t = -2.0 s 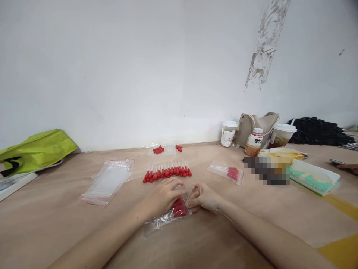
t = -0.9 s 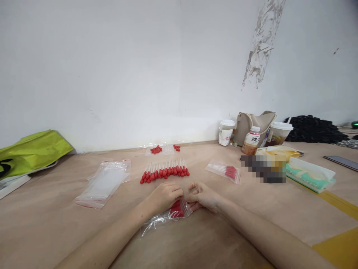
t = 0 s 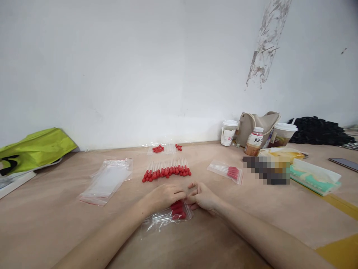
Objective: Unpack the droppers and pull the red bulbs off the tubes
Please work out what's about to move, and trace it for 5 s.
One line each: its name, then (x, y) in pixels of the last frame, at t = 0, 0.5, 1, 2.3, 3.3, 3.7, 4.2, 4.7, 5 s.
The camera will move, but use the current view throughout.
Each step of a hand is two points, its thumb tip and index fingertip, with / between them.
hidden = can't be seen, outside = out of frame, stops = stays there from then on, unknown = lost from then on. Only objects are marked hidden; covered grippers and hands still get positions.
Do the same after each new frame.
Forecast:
clear zip bag: (167, 217) (170, 214) (173, 204) (169, 201) stops
dropper with red bulb: hidden hidden hidden (182, 192) (189, 170) (193, 169) stops
bunch of red-bulb droppers: (173, 213) (176, 210) (177, 204) (174, 204) (172, 206) (173, 206) (173, 202) (175, 201) (176, 200)
left hand: (183, 197)/(182, 202) (183, 196)/(181, 199) (174, 205)/(177, 187) (161, 206)/(165, 194) (161, 210)/(167, 197) (161, 210)/(167, 196) (162, 206)/(167, 196) (163, 202)/(164, 201) (164, 205)/(167, 198)
right hand: (185, 202)/(189, 188) (187, 198)/(191, 188) (187, 200)/(182, 195) (192, 188)/(189, 186) (195, 175)/(190, 173) (199, 171)/(197, 170) (186, 203)/(183, 199) (184, 210)/(180, 201) (183, 207)/(178, 200)

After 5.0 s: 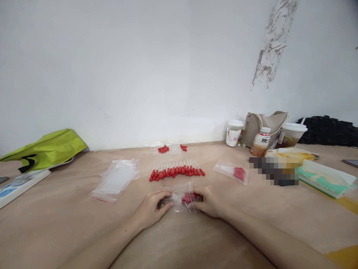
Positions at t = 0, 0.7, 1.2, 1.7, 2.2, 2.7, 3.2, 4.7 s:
clear zip bag: (177, 200) (178, 201) (167, 202) (167, 203) (167, 203) (167, 204) (165, 211) (107, 187)
clear zip bag: (232, 172) (232, 172) (232, 172) (232, 172) (232, 172) (232, 172) (232, 172) (201, 181)
bunch of red-bulb droppers: (183, 199) (196, 192) (212, 159) (197, 168) stops
bunch of red-bulb droppers: (235, 173) (235, 173) (235, 173) (235, 173) (235, 173) (235, 173) (235, 173) (205, 175)
right hand: (190, 205)/(185, 198) (201, 188)/(203, 188) (212, 161)/(213, 159) (198, 169)/(193, 167) (196, 168)/(195, 165) (196, 166)/(195, 165) (190, 224)/(179, 208) (208, 168)/(209, 171)

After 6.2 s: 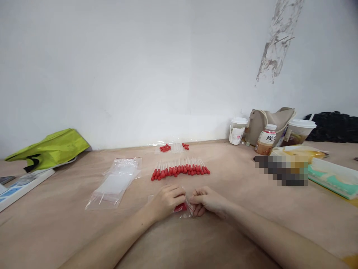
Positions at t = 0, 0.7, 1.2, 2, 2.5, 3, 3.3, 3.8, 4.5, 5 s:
small bunch of red-bulb droppers: hidden hidden hidden hidden hidden (181, 199) (187, 196) (211, 167) (208, 166) (207, 168)
bunch of red-bulb droppers: (177, 205) (176, 208) (176, 209) (173, 204) (175, 202) (175, 199) stops
left hand: (185, 199)/(181, 204) (184, 201)/(190, 201) (181, 202)/(180, 205) (165, 218)/(171, 196) (171, 212)/(176, 193) (171, 210)/(177, 197) (171, 210)/(176, 198) (170, 211)/(176, 198) stops
right hand: (185, 201)/(192, 206) (193, 202)/(188, 206) (192, 206)/(189, 211) (185, 208)/(180, 199) (187, 213)/(185, 199) (189, 211)/(188, 203) (194, 204)/(193, 191) (219, 161)/(218, 160) (212, 169)/(206, 165) (212, 169)/(205, 168)

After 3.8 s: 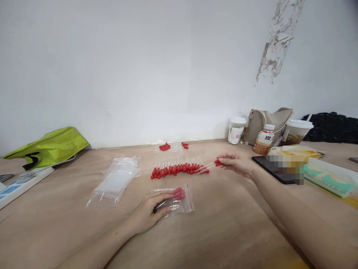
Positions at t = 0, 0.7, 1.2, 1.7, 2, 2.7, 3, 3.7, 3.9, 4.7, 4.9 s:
clear zip bag: (173, 201) (173, 201) (173, 202) (174, 202) (175, 205) (173, 207) (174, 206) (166, 203) (166, 205) (158, 216) (158, 216)
bunch of red-bulb droppers: (174, 197) (174, 196) (174, 196) (174, 197) (176, 201) (177, 207) (181, 205) (202, 185) (222, 158) (205, 164) (207, 164)
left hand: (169, 208)/(175, 195) (169, 209)/(176, 195) (168, 209)/(175, 196) (166, 203)/(171, 192) (169, 210)/(175, 195) (171, 217)/(176, 195) (171, 216)/(177, 194) (167, 207)/(158, 208) (165, 212)/(175, 203) (158, 194)/(156, 188) (157, 196)/(152, 190)
right hand: (218, 160)/(217, 159) (211, 168)/(205, 164) (211, 168)/(204, 166) (190, 198)/(190, 198) (185, 205)/(187, 200) (185, 216)/(184, 201) (188, 213)/(186, 206) (209, 176)/(208, 175) (225, 156)/(223, 156) (203, 169)/(198, 165) (205, 166)/(204, 158)

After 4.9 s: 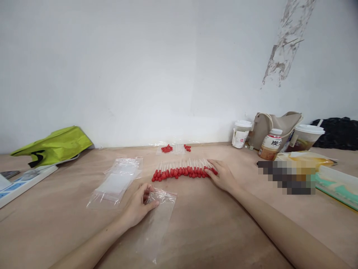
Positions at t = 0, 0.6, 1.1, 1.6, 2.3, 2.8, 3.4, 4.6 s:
clear zip bag: (158, 221) (113, 191) (113, 191) (110, 192) stops
red dropper bulb: hidden hidden hidden (225, 167) (222, 158) (174, 194) (174, 193) (173, 203)
clear dropper tube: hidden hidden hidden (216, 161) (216, 149) (190, 191) (186, 193) (184, 201)
left hand: (158, 200)/(153, 194) (122, 169)/(119, 164) (122, 167)/(117, 158) (163, 220)/(173, 200) (164, 215)/(172, 199) (175, 198)/(180, 192) (174, 196)/(179, 191) (170, 201)/(169, 209)
right hand: (208, 170)/(206, 162) (206, 170)/(206, 169) (209, 170)/(207, 168) (200, 212)/(190, 197) (219, 159)/(220, 161) (182, 195)/(183, 192) (188, 196)/(184, 193) (193, 202)/(193, 208)

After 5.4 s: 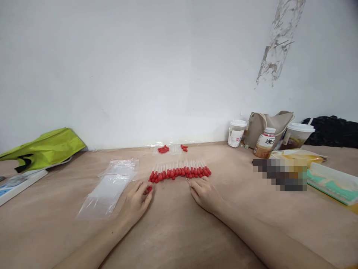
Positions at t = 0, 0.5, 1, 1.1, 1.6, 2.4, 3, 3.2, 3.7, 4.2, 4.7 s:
red dropper bulb: hidden hidden hidden hidden (169, 174) (172, 193) (174, 202) (174, 205) (175, 210) (173, 212) (147, 179)
clear dropper tube: hidden hidden hidden hidden hidden (186, 192) (185, 202) (184, 204) (185, 209) (184, 211) (190, 180)
left hand: (151, 191)/(155, 188) (156, 196)/(157, 190) (149, 191)/(150, 187) (154, 187)/(154, 183) (176, 178)/(173, 173) (169, 197)/(172, 193) (176, 204)/(178, 204) (176, 207)/(177, 208) (175, 210)/(178, 213) (172, 212)/(176, 217) (146, 182)/(149, 177)
right hand: (193, 186)/(190, 189) (183, 199)/(189, 197) (186, 194)/(186, 189) (189, 189)/(189, 187) (196, 183)/(195, 188) (189, 197)/(185, 185) (189, 202)/(187, 203) (190, 205)/(190, 207) (191, 209)/(193, 212) (191, 211)/(194, 214) (198, 186)/(191, 183)

